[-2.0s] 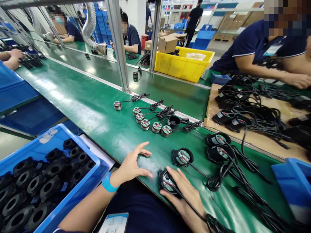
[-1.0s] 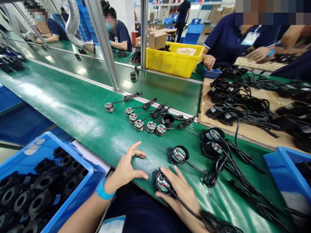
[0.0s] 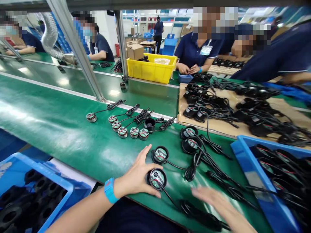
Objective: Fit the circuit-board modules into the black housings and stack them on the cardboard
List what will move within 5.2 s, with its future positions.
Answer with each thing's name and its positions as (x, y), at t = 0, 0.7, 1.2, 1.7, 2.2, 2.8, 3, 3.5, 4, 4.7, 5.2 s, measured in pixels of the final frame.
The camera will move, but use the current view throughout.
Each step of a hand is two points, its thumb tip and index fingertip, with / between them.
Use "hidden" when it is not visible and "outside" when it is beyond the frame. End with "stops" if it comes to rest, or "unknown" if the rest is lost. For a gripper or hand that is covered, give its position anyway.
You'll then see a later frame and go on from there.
black housing with fitted module and cable: (156, 179) (158, 149) (185, 97) (185, 100) (190, 101) hidden hidden hidden hidden hidden hidden
black housing with fitted module and cable: (160, 155) (159, 132) (186, 90) (185, 94) (189, 96) hidden hidden hidden hidden hidden hidden
black housing with fitted module and cable: (189, 133) (189, 133) (189, 133) (189, 133) (189, 133) (189, 133) (189, 133) (189, 133) (189, 133) (188, 127) (197, 125)
black housing with fitted module and cable: (191, 144) (191, 144) (191, 144) (191, 144) (191, 144) (191, 144) (191, 144) (191, 144) (191, 144) (191, 142) (202, 136)
pile of assembled black housings with cables: (201, 102) (201, 102) (201, 102) (201, 102) (201, 102) (200, 98) (201, 95) stops
left hand: (160, 204)/(162, 170) (160, 165)/(163, 143) (187, 106)/(188, 96) (186, 107)/(188, 99) (193, 104)/(191, 96) (195, 113)/(187, 95) (196, 109)/(187, 93) (194, 109)/(187, 91) (199, 146)/(197, 118) (197, 156)/(193, 137) (209, 147)/(203, 131)
right hand: outside/(189, 195) (197, 180)/(190, 164) (218, 101)/(217, 96) (209, 106)/(211, 101) (200, 119)/(216, 103) (199, 114)/(209, 103) (200, 111)/(209, 99) (206, 123)/(213, 119) (226, 122)/(225, 115) (233, 153)/(226, 141) (253, 140)/(242, 126)

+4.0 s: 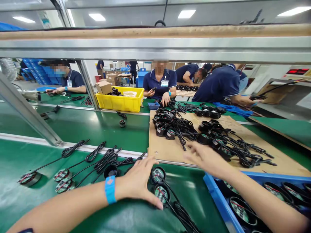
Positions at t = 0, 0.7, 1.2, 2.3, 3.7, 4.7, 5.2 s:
black housing with fitted module and cable: (157, 175) (158, 166) (166, 163) (165, 138) hidden hidden hidden
black housing with fitted module and cable: (161, 194) (160, 191) (171, 181) (169, 150) stops
round circuit-board module with cable: (122, 123) (122, 123) (122, 123) (144, 121) outside outside outside
left hand: (163, 207)/(161, 159) (168, 217)/(163, 181) (178, 198)/(172, 171) (149, 123)/(147, 121) outside/(127, 202) outside/(130, 231) outside/(127, 219)
right hand: (189, 159)/(188, 148) (202, 205)/(195, 180) (215, 182)/(204, 161) (157, 206)/(150, 184) outside/(122, 230) outside/(129, 232) outside/(126, 229)

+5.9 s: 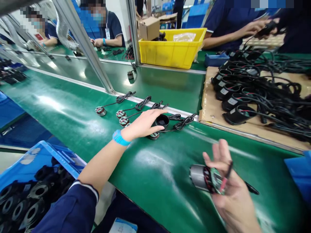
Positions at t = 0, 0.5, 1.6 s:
round circuit-board module with cable: (211, 180) (233, 183) (177, 166)
black cylindrical housing: (162, 121) (170, 121) (170, 164)
left hand: (166, 131)/(169, 114) (181, 133)/(186, 108) (170, 182)/(177, 144)
right hand: (210, 193)/(203, 167) (214, 184)/(236, 172) (167, 173)/(177, 150)

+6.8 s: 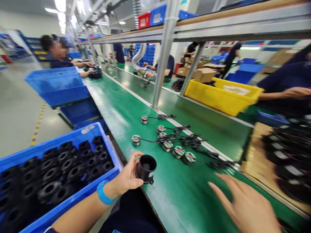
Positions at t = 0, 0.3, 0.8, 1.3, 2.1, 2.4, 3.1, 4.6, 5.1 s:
black cylindrical housing: (146, 168) (165, 182) (168, 191) (173, 192) (173, 192) (173, 192) (171, 193) hidden (193, 180)
round circuit-board module with cable: (189, 158) (191, 158) (190, 176) (186, 180) (186, 177) (197, 176) (175, 189) hidden hidden
left hand: (145, 183)/(145, 157) (173, 208)/(169, 176) (171, 210)/(172, 181) (177, 177)/(183, 170) (183, 172)/(191, 173) (172, 168)/(175, 150) (175, 206)/(175, 171) (110, 151)/(105, 136) (76, 148)/(68, 148)
right hand: (210, 185)/(217, 177) (186, 160)/(195, 153) (186, 178)/(192, 173) (183, 186)/(187, 174) (184, 183)/(189, 177) (195, 182)/(201, 166) (173, 200)/(180, 182) unknown

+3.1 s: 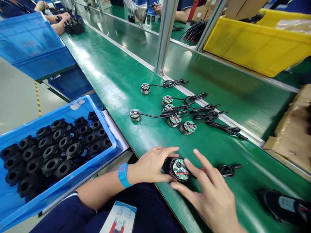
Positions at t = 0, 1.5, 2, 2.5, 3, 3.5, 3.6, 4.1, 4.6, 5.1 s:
black cylindrical housing: (173, 168) hidden (197, 152) (198, 164) (196, 165) (200, 166) stops
round circuit-board module with cable: (179, 170) hidden hidden (207, 169) (202, 166) stops
black cylindrical housing: hidden hidden (57, 133) (98, 138) (153, 144) (154, 142) (154, 142) (157, 144) (160, 145) (168, 146)
left hand: (177, 183)/(180, 149) (101, 131)/(90, 113) (66, 128)/(57, 128) unknown

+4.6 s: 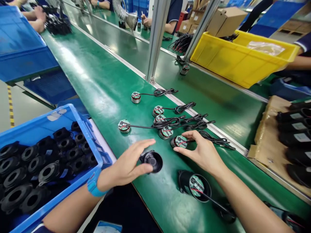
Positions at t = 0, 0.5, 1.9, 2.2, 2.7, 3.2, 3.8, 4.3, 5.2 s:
black cylindrical housing: (152, 162) (161, 163) (158, 165) (155, 163) (156, 181) (192, 199) (201, 215) outside (193, 191)
round circuit-board module with cable: (180, 142) (181, 143) (164, 164) (160, 159) (157, 174) (193, 193) (199, 208) outside (191, 188)
left hand: (157, 169)/(158, 144) (178, 145)/(180, 134) (166, 181)/(163, 150) (162, 175)/(161, 152) (161, 208)/(163, 170) (189, 228)/(201, 180) (174, 198)/(170, 153) (176, 192)/(170, 151) (173, 194)/(168, 150)
right hand: (175, 148)/(183, 137) (182, 146)/(184, 138) (163, 173)/(166, 153) (166, 174)/(168, 150) (245, 203)/(232, 180) outside/(201, 206) (191, 214)/(219, 214) (195, 218)/(230, 209) (185, 199)/(202, 184)

